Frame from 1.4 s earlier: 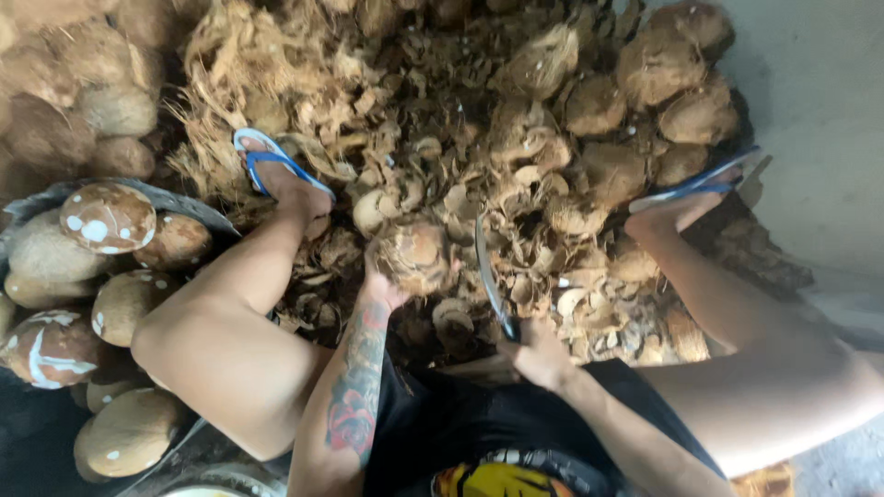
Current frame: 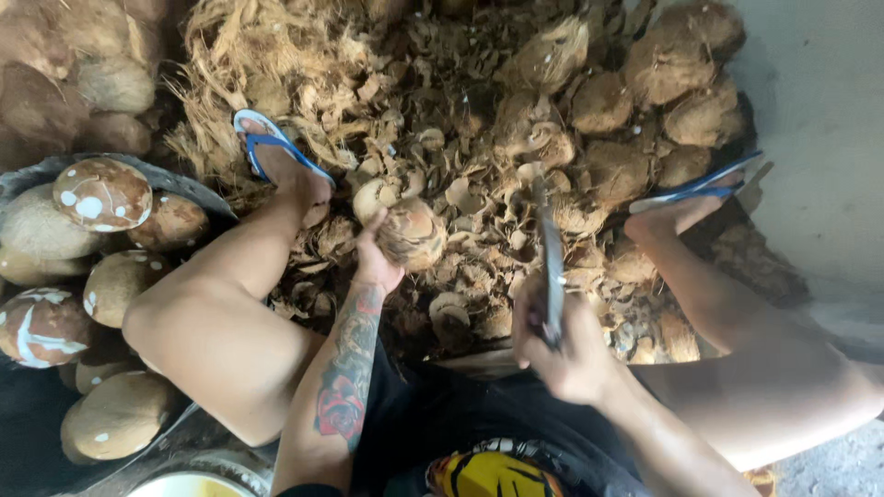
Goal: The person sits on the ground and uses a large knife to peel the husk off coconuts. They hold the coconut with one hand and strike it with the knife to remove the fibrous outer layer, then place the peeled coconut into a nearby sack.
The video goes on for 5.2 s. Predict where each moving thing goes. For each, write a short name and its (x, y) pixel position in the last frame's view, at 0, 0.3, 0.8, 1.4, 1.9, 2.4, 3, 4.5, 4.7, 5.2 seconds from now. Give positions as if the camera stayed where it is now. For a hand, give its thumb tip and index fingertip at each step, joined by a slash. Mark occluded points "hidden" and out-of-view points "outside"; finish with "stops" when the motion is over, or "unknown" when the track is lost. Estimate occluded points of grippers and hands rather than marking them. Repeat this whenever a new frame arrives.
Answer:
round brown coconut: (410, 233) (416, 236) (419, 241) (415, 241) (422, 248) (413, 246) (417, 223) (413, 240) (426, 261) (415, 241)
large knife with black handle: (550, 262) (461, 281) (561, 405) (561, 401) (665, 386) (541, 278) (494, 271) (501, 328) (494, 288) (487, 311)
left hand: (381, 208)/(399, 203) (400, 212)/(404, 210) (396, 208)/(411, 220) (393, 222)/(404, 224) (403, 218)/(406, 225) (391, 214)/(407, 219) (363, 203)/(400, 197) (408, 210)/(414, 226) (426, 232)/(423, 230) (398, 212)/(406, 212)
right hand: (517, 336)/(525, 341) (472, 339)/(481, 344) (484, 344)/(495, 350) (497, 364)/(503, 353) (507, 345)/(507, 337) (506, 339)/(511, 346) (488, 329)/(497, 353) (490, 343)/(492, 337) (492, 344)/(498, 362) (474, 340)/(484, 336)

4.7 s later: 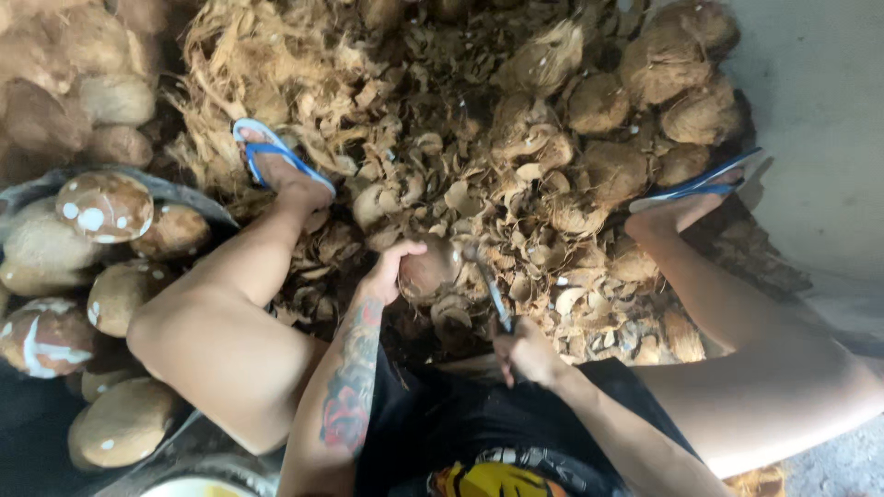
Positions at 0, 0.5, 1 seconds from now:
round brown coconut: (427, 269) (415, 249) (412, 244)
large knife with black handle: (495, 294) (489, 317) (511, 341)
left hand: (426, 241)/(423, 239) (397, 222)/(405, 222) (403, 224)/(406, 228)
right hand: (494, 350)/(501, 369) (477, 347)/(487, 343) (489, 336)/(494, 341)

